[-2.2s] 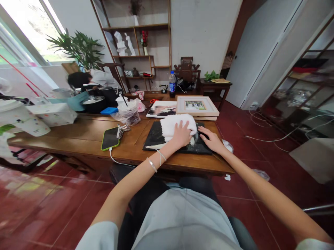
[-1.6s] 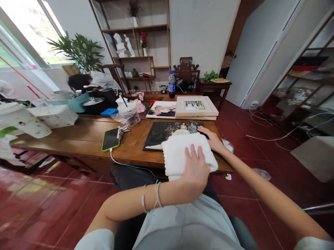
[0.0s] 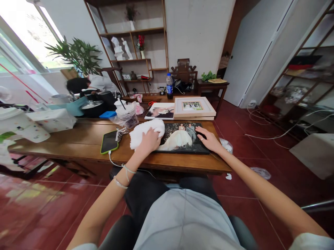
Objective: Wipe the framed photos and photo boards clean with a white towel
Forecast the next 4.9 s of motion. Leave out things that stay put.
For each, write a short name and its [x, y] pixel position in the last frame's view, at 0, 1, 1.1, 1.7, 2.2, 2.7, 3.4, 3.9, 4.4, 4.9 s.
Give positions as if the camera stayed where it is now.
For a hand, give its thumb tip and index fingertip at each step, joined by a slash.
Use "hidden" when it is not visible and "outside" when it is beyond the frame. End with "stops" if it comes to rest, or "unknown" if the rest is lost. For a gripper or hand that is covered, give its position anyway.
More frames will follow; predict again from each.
white folded towel: [147, 133] [178, 144] [172, 142] [145, 137] [181, 148] [153, 142] [179, 144] [164, 137] [147, 137] [153, 125]
left hand: [161, 136]/[159, 136] [191, 156]/[191, 153] [185, 152]/[186, 149] [160, 140]/[160, 139] [196, 162]/[195, 159] [166, 151]/[168, 150] [193, 159]/[193, 155] [178, 146]/[178, 145] [163, 142]/[159, 144] [164, 130]/[164, 129]

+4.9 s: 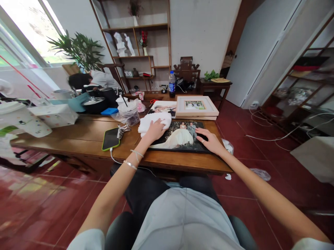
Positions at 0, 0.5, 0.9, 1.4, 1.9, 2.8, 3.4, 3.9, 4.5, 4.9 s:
white folded towel: [154, 124] [151, 146] [158, 130] [160, 127] [163, 143] [170, 139] [171, 125] [176, 134] [179, 134] [177, 124]
left hand: [166, 129]/[165, 127] [162, 158]/[163, 161] [171, 137]/[170, 136] [173, 135]/[172, 133] [175, 154]/[175, 154] [182, 152]/[182, 150] [184, 135]/[183, 133] [188, 145]/[189, 143] [192, 144]/[192, 141] [190, 132]/[189, 130]

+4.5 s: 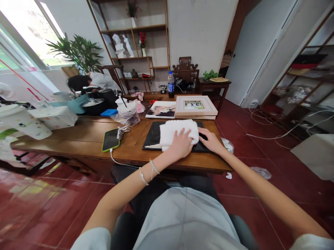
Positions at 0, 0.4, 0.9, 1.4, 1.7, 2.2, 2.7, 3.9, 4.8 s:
white folded towel: [178, 133] [177, 124] [181, 153] [181, 127] [189, 123] [157, 125] [152, 124] [153, 125] [166, 145]
left hand: [192, 143]/[192, 141] [190, 131]/[189, 129] [197, 166]/[195, 164] [198, 132]/[194, 131] [204, 128]/[199, 127] [171, 129]/[166, 131] [163, 131]/[163, 129] [166, 131]/[164, 129] [176, 159]/[177, 158]

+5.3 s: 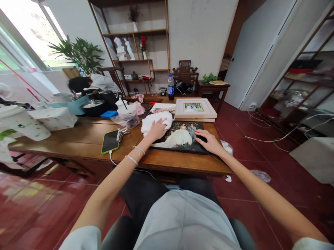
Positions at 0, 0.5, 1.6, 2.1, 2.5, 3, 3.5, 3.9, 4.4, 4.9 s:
white folded towel: [157, 123] [164, 149] [165, 138] [166, 144] [167, 127] [167, 136] [167, 143] [177, 128] [180, 139] [182, 146]
left hand: [167, 129]/[167, 128] [176, 161]/[176, 160] [177, 149]/[178, 147] [178, 156]/[178, 155] [181, 132]/[180, 130] [178, 146]/[179, 145] [179, 154]/[180, 153] [189, 137]/[190, 134] [194, 147]/[194, 144] [197, 156]/[196, 152]

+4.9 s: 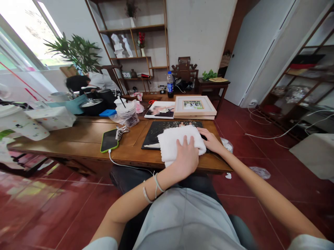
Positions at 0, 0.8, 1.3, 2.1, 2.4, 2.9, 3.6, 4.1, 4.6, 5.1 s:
white folded towel: [181, 144] [181, 124] [162, 125] [152, 126] [166, 134] [165, 134] [171, 144] [170, 126] [153, 127] [148, 138]
left hand: [196, 153]/[196, 150] [195, 127]/[191, 127] [177, 129]/[174, 129] [165, 131]/[165, 129] [180, 143]/[180, 140] [178, 142]/[178, 140] [186, 157]/[186, 154] [185, 132]/[184, 129] [167, 128]/[165, 128] [161, 146]/[161, 148]

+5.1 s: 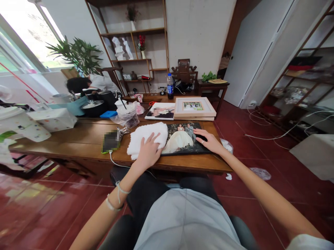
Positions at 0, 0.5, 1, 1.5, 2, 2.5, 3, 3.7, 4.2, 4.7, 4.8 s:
white folded towel: [148, 139] [160, 146] [160, 132] [168, 133] [138, 138] [134, 137] [131, 137] [131, 137] [129, 134] [154, 143] [150, 143]
dark wedding photo board with white back and stand: [175, 140] [176, 140] [176, 140] [176, 141] [173, 139] [175, 140] [175, 140] [165, 112] [203, 124] [190, 138] [185, 139]
left hand: [162, 147]/[161, 149] [173, 156]/[174, 156] [176, 139]/[175, 137] [182, 141]/[182, 138] [150, 139]/[149, 147] [132, 132]/[137, 131] [126, 132]/[130, 129] [127, 132]/[130, 129] [127, 132]/[132, 132] [162, 155]/[166, 156] [161, 153]/[163, 155]
right hand: [196, 138]/[192, 133] [196, 138]/[192, 134] [196, 138]/[192, 133] [199, 136]/[194, 131] [196, 137]/[192, 132] [147, 160]/[151, 139] [150, 151]/[137, 144] [171, 113]/[167, 104] [236, 120]/[239, 117] [214, 138]/[215, 132] [208, 140]/[212, 134]

